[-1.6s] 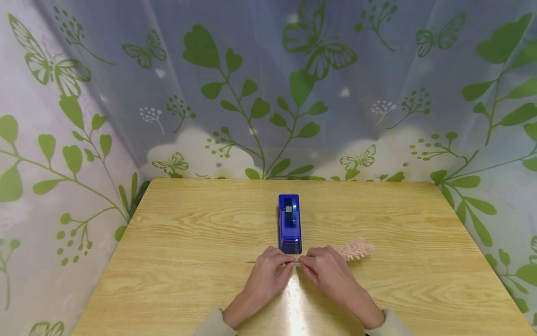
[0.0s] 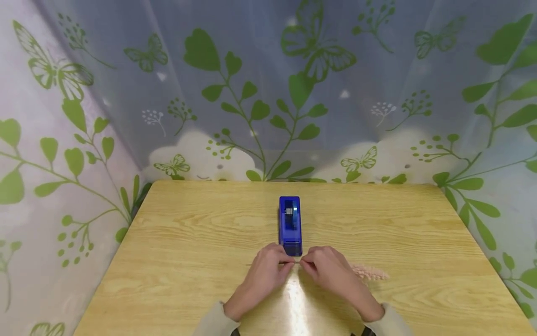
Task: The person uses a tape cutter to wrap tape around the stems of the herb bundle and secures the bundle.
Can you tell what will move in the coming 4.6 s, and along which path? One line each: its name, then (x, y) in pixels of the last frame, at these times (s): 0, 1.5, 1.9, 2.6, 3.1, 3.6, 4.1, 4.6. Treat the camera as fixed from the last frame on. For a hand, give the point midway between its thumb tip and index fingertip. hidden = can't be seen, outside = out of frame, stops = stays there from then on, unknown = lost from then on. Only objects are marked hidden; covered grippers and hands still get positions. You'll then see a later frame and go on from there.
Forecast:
pale pink dried herb bundle: (357, 272) (350, 259) (349, 252) (355, 269) (355, 269) (352, 262) (351, 257) (348, 249)

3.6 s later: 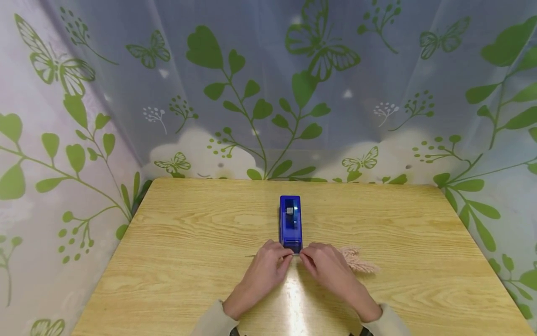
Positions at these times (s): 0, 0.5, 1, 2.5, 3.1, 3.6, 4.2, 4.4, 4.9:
pale pink dried herb bundle: (352, 261) (351, 257) (348, 249) (349, 252) (350, 246) (353, 254) stops

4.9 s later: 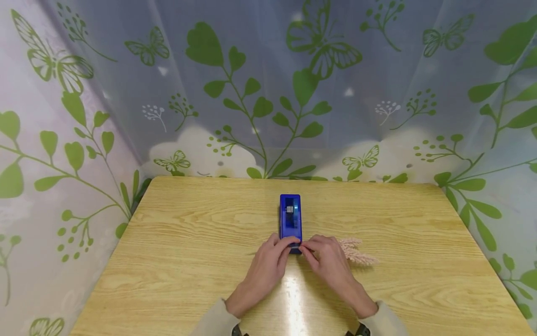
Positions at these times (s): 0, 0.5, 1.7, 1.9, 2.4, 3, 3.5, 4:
left hand: (293, 241) (294, 241) (293, 241) (293, 243) (290, 244) (294, 249) (294, 250) (294, 254)
right hand: (299, 244) (300, 245) (299, 245) (298, 248) (297, 249) (300, 250) (303, 253) (303, 257)

